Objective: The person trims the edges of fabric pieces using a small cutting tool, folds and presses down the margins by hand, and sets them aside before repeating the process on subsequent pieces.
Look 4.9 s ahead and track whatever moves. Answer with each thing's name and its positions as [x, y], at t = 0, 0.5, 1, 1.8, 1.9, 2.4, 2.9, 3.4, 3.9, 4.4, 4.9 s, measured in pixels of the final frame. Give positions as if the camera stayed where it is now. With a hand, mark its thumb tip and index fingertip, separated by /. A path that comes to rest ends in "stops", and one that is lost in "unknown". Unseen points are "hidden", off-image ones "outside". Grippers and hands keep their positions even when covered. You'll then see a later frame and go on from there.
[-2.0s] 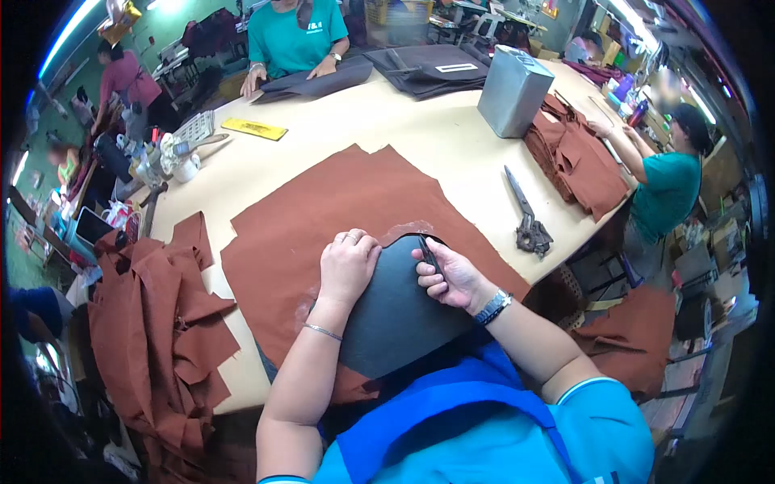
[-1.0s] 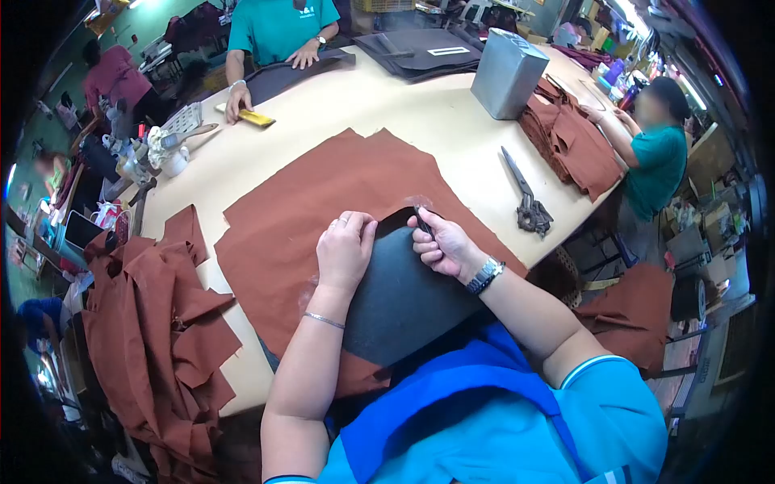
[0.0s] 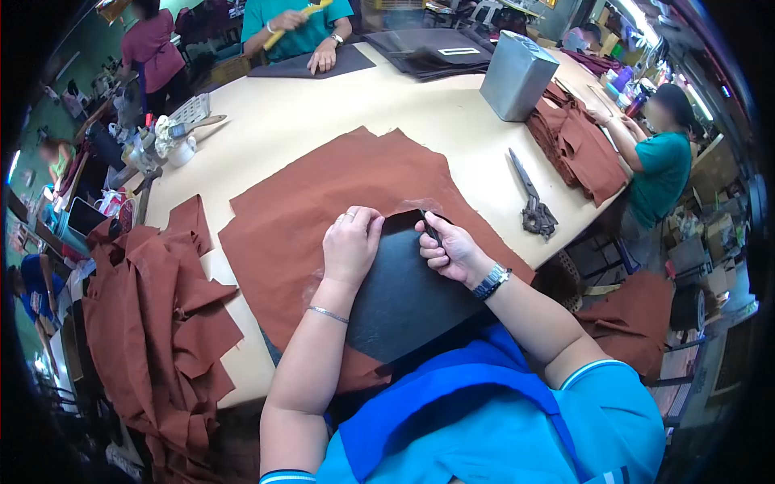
small black thread snips: [430, 227] [429, 227] [470, 211] [505, 187] stops
rust-brown U-cut fabric piece: [339, 191] [341, 190] [339, 194] [317, 205] [297, 248] [328, 290] [327, 289] [336, 293] [328, 288] [327, 291] [386, 295]
left hand: [380, 219]/[374, 220] [380, 219]/[373, 218] [373, 227]/[372, 217] [345, 257]/[313, 218] [354, 300]/[303, 258] [412, 260]/[392, 242] [381, 243]/[386, 239] [369, 247]/[381, 245] [345, 234]/[355, 230] [345, 232]/[352, 225] [362, 326]/[347, 277]
right hand: [428, 212]/[418, 229] [425, 211]/[414, 227] [466, 189]/[455, 203] [443, 260]/[443, 220] [458, 263]/[454, 241] [459, 184]/[450, 162] [423, 238]/[418, 234] [424, 254]/[406, 240] [411, 260]/[392, 239] [409, 253]/[390, 241] [461, 182]/[451, 172]

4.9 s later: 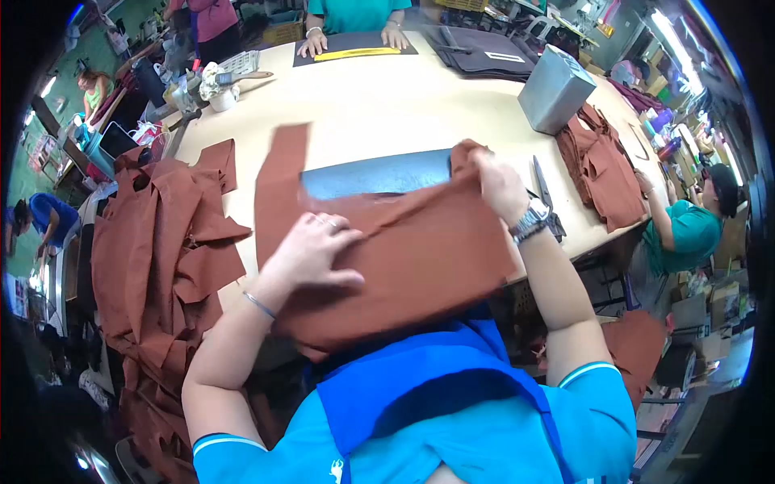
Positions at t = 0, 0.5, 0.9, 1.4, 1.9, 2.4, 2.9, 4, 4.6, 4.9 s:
rust-brown U-cut fabric piece: [387, 260] [419, 260] [420, 262] [419, 270] [418, 267] [411, 257] [410, 259] [259, 331] [106, 466] [166, 439]
left hand: [359, 282]/[355, 234] [382, 240]/[374, 218] [373, 251]/[371, 243] [371, 258]/[370, 248] [358, 276]/[358, 267] [336, 285]/[344, 281] [309, 286]/[316, 283] [134, 374]/[144, 342] [89, 397]/[90, 408] [146, 392]/[146, 405]
right hand: [480, 173]/[472, 162] [412, 213]/[403, 196] [405, 227]/[397, 200] [388, 271]/[380, 231] [380, 302]/[367, 257] [370, 309]/[356, 270] [357, 318]/[340, 276] [377, 227]/[373, 199] [387, 227]/[384, 209] [388, 227]/[385, 210]

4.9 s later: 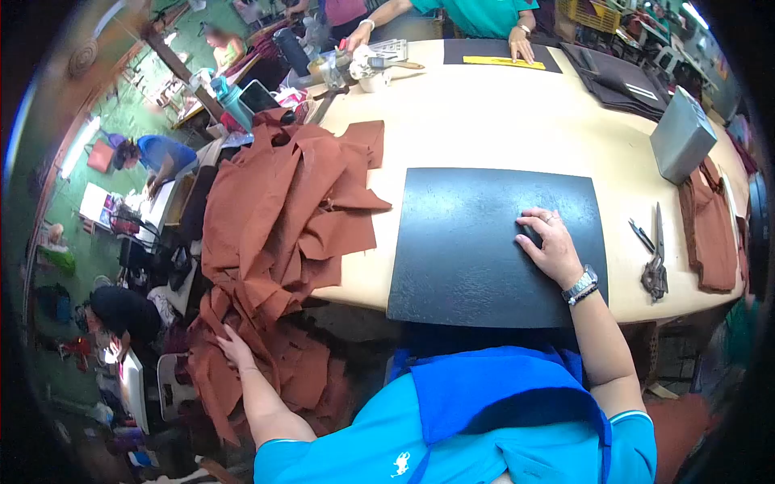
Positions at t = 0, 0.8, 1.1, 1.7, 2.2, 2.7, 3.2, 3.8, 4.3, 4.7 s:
rust-brown U-cut fabric piece: hidden [309, 171] [309, 171] [314, 170] [291, 152] [315, 162] [380, 151] [590, 234] [588, 237] [570, 252]
left hand: [226, 324]/[219, 335] [299, 194]/[293, 198] [308, 178]/[295, 170] [314, 174]/[303, 168] [265, 133]/[257, 131] [313, 186]/[302, 185] [296, 75]/[320, 69] [484, 202]/[482, 169] [439, 249]/[447, 241] [480, 179]/[471, 158]
right hand: [522, 239]/[524, 223] [521, 238]/[523, 223] [521, 237]/[523, 224] [523, 236]/[525, 224] [524, 235]/[525, 224] [523, 236]/[524, 224] [507, 251]/[512, 211] [602, 268]/[597, 243] [619, 272]/[621, 254] [609, 271]/[613, 251]

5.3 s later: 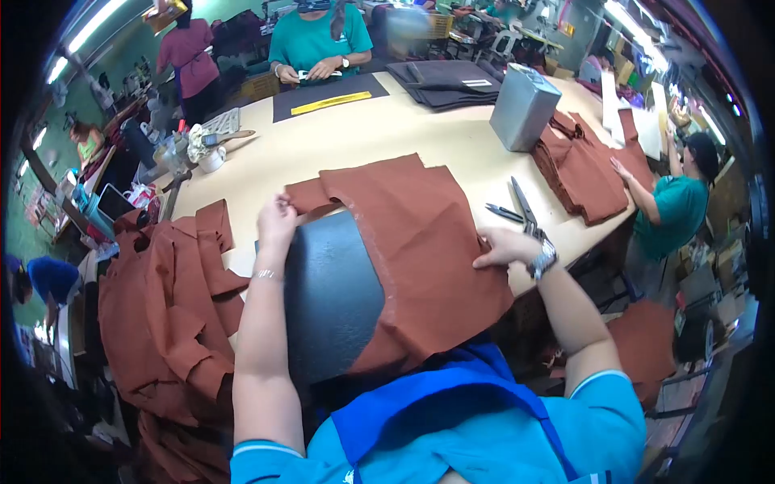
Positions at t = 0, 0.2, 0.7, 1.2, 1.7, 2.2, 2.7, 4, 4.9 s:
small black thread snips: [505, 213] [503, 212] [500, 211] [460, 239] [383, 289] [378, 275] [376, 275] [375, 280] [480, 197]
rust-brown U-cut fabric piece: [424, 242] [404, 219] [325, 192] [311, 199] [329, 217] [328, 215] [325, 218] [323, 220] [336, 220]
left hand: [288, 207]/[285, 201] [249, 263]/[244, 261] [316, 329]/[309, 328] [328, 263]/[321, 249] [324, 267]/[329, 257] [318, 291]/[310, 274] [317, 291]/[307, 273] [316, 289]/[311, 271] [375, 257]/[378, 235]
right hand: [475, 268]/[477, 247] [444, 196]/[442, 184] [505, 211]/[504, 199] [462, 198]/[460, 194] [363, 300]/[360, 294] [364, 259]/[355, 279] [362, 259]/[357, 280] [361, 262]/[358, 285] [465, 202]/[479, 191]

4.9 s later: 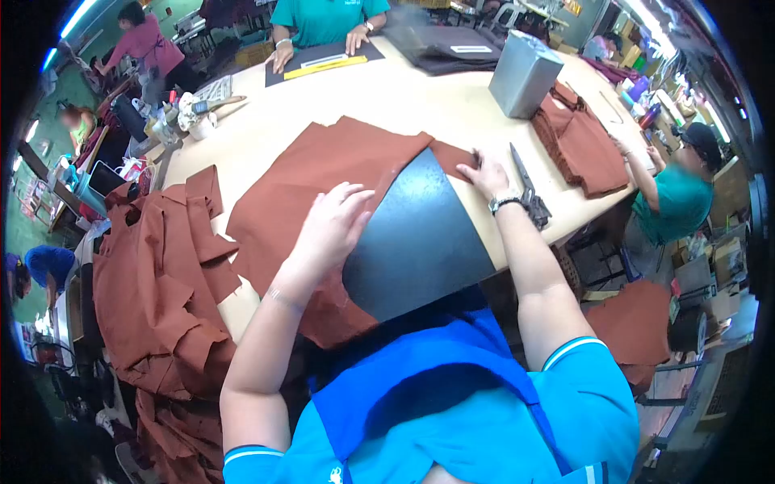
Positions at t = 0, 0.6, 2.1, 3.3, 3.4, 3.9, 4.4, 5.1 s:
small black thread snips: [477, 160] hidden [489, 148] [403, 201] [404, 203] [406, 205] [402, 200] [505, 193]
rust-brown U-cut fabric piece: [327, 181] [310, 180] [296, 192] [306, 195] [302, 196] [303, 196] [304, 196] [307, 211]
left hand: [365, 216]/[368, 193] [358, 200]/[355, 194] [344, 215]/[342, 212] stops
right hand: [461, 164]/[476, 154] [509, 119]/[513, 115] [475, 154]/[485, 152] [397, 186]/[389, 200] [400, 189]/[390, 203] [402, 191]/[392, 205] [399, 186]/[389, 199] [396, 220]/[402, 196]

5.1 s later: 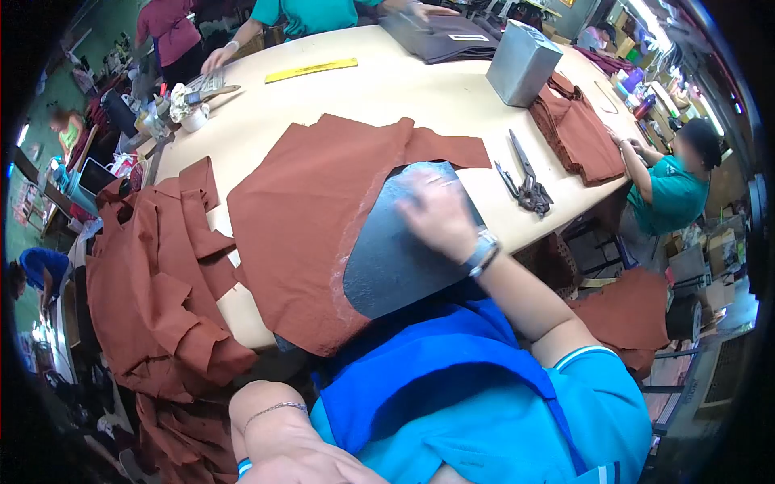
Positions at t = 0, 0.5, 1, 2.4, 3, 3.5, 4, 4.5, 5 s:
rust-brown U-cut fabric piece: [309, 200] [304, 173] [328, 252] [337, 247] [331, 250] [321, 253] [324, 254] [381, 247] [403, 258]
right hand: [402, 207]/[407, 183] [320, 228]/[302, 186] [440, 258]/[436, 212] [432, 229]/[425, 226] [415, 242]/[406, 225] [405, 240]/[387, 218] [417, 238]/[408, 230] [456, 143]/[448, 133] [394, 201]/[384, 187]

